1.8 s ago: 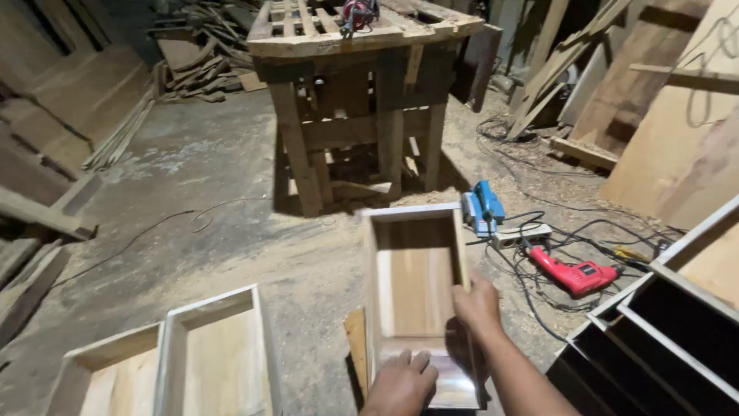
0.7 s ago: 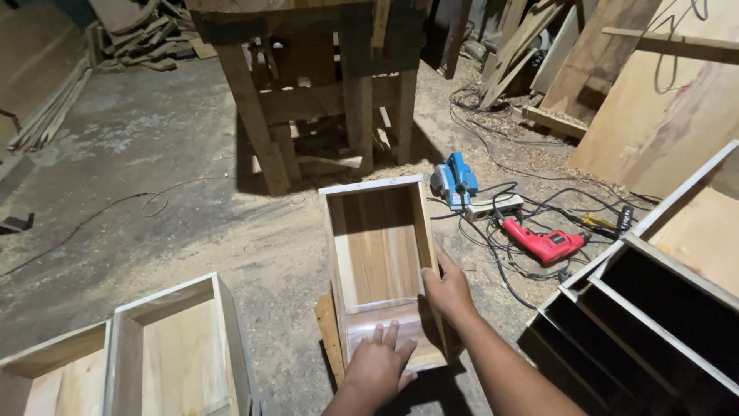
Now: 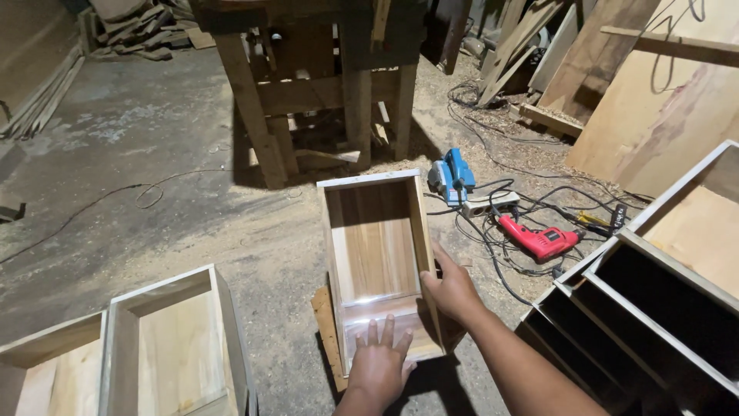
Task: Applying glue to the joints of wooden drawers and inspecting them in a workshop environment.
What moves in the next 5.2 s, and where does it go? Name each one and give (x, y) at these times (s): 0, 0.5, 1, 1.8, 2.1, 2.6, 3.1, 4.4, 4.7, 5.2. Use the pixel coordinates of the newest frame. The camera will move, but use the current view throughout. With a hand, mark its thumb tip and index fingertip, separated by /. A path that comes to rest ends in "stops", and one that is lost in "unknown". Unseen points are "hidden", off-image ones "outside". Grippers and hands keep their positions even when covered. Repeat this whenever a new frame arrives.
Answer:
small white glue bottle: hidden hidden hidden hidden hidden hidden outside (436, 395) (425, 384) (422, 376)
left hand: (411, 364)/(407, 330) (409, 365)/(403, 329) (387, 367)/(390, 339) (384, 350)/(386, 335) (386, 365)/(389, 335) (394, 360)/(392, 338) (395, 363)/(393, 343) (394, 362)/(386, 352) stops
right hand: (427, 279)/(432, 241) (424, 347)/(423, 339) (428, 354)/(424, 356) (425, 350)/(427, 352) (426, 352)/(423, 351) (421, 349)/(429, 351) (527, 325)/(523, 317) (436, 412)/(434, 409) (423, 394)/(425, 399) (421, 385)/(426, 395)

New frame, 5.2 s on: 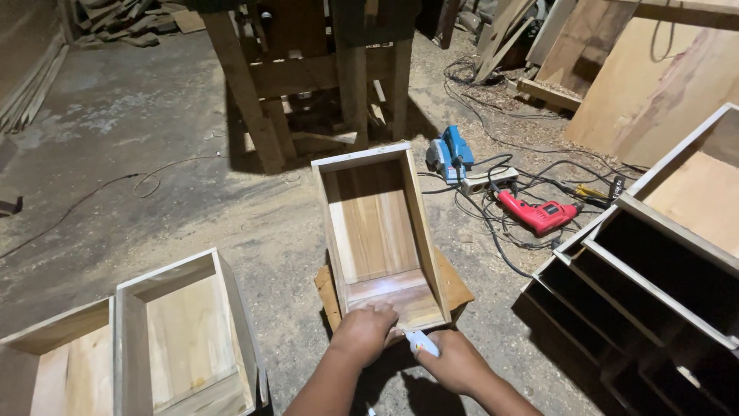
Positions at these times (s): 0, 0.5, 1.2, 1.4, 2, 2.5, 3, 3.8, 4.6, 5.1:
small white glue bottle: (423, 343) (422, 343) (423, 345) (432, 352) (439, 349) (429, 364) (435, 354) (438, 340) (452, 332) (472, 324)
left hand: (396, 333)/(386, 322) (398, 336)/(385, 327) (397, 337)/(389, 321) (399, 337)/(389, 328) (397, 338)/(393, 327) (395, 337)/(393, 322) (398, 340)/(396, 320) (399, 346)/(409, 329) (427, 365)/(415, 323) (433, 345)/(413, 319)
right hand: (422, 354)/(427, 363) (421, 354)/(422, 361) (418, 356)/(421, 360) (428, 362)/(425, 362) (433, 364)/(426, 346) (430, 381)/(420, 358) (427, 368)/(425, 342) (431, 350)/(428, 324) (446, 341)/(435, 323) (466, 331)/(454, 321)

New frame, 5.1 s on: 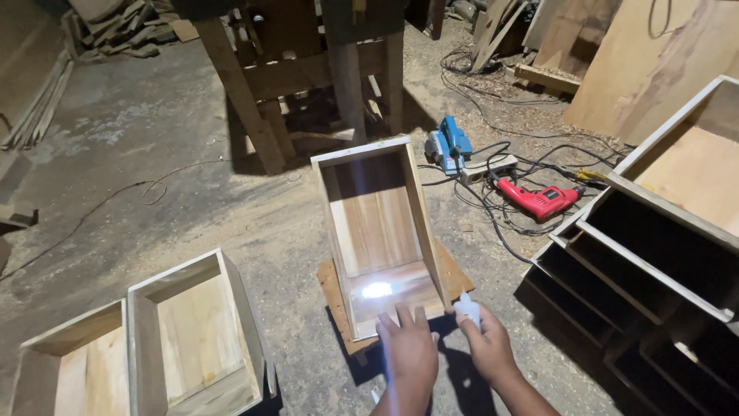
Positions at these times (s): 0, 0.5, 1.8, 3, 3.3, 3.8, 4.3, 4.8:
small white glue bottle: (468, 312) (478, 319) (464, 337) (459, 328) (458, 327) (461, 333) (464, 341) (470, 320)
left hand: (433, 335)/(412, 310) (438, 324)/(423, 302) (428, 321)/(429, 302) (426, 324)/(428, 298) (422, 325)/(427, 297) (425, 329)/(433, 303) stops
right hand: (464, 319)/(452, 311) (475, 326)/(467, 317) (464, 347)/(455, 338) (455, 333)/(459, 348) (454, 333)/(458, 349) (457, 336)/(457, 351) (461, 348)/(454, 346) (455, 327)/(461, 316)

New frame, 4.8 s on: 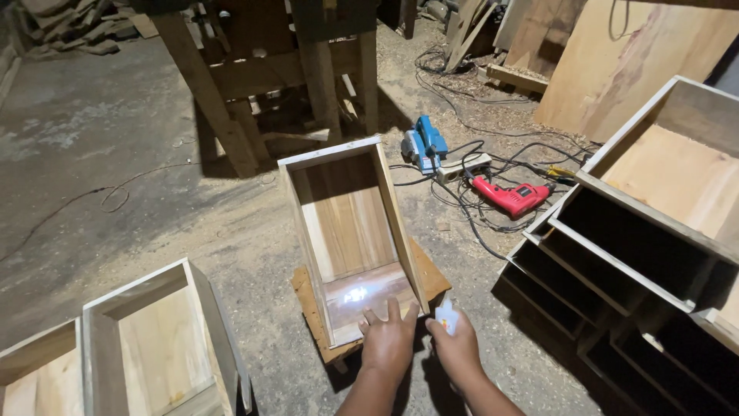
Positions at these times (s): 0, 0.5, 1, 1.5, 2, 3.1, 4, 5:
left hand: (399, 334)/(411, 303) (409, 339)/(417, 312) (395, 347)/(409, 315) (364, 346)/(369, 331) (356, 342)/(348, 339) (375, 350)/(386, 327) (363, 352)/(373, 331) (367, 348)/(378, 327)
right hand: (432, 325)/(438, 314) (426, 318)/(435, 307) (417, 312)/(434, 309) (419, 312)/(435, 311) (411, 313)/(432, 315) (411, 319)/(438, 321) stops

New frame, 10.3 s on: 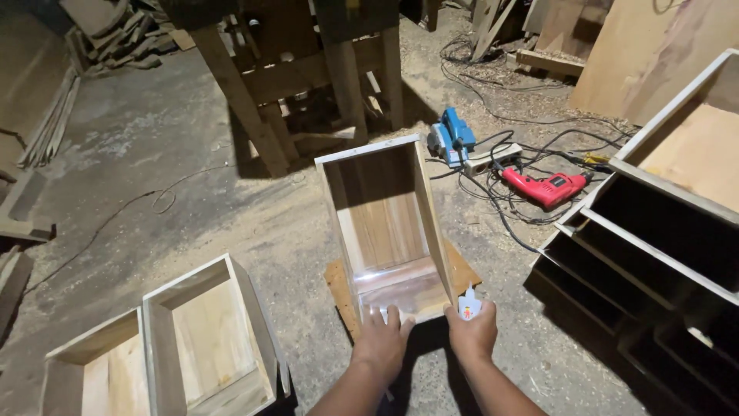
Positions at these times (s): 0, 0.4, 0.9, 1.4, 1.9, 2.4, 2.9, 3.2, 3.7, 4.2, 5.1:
small white glue bottle: (469, 307) (469, 308) (468, 309) (469, 307) (471, 306) (472, 309) (475, 307) (474, 308) (484, 316) (423, 328) (413, 323)
left hand: (396, 344)/(405, 316) (388, 348)/(401, 320) (405, 341)/(409, 318) (389, 339)/(403, 320) (391, 331)/(390, 323) (389, 327)/(388, 321) (384, 331)/(381, 325) (381, 329)/(376, 329) (390, 324)/(389, 324) (389, 324)/(386, 323) (373, 333)/(378, 330)
right hand: (450, 310)/(473, 309) (449, 312)/(475, 303) (451, 312)/(474, 306) (450, 310)/(476, 302) (450, 307)/(476, 304) (451, 308)/(478, 305) (452, 307)/(478, 306) (450, 307)/(477, 308) (467, 321)/(482, 316) (420, 335)/(414, 313) (409, 338)/(407, 316)

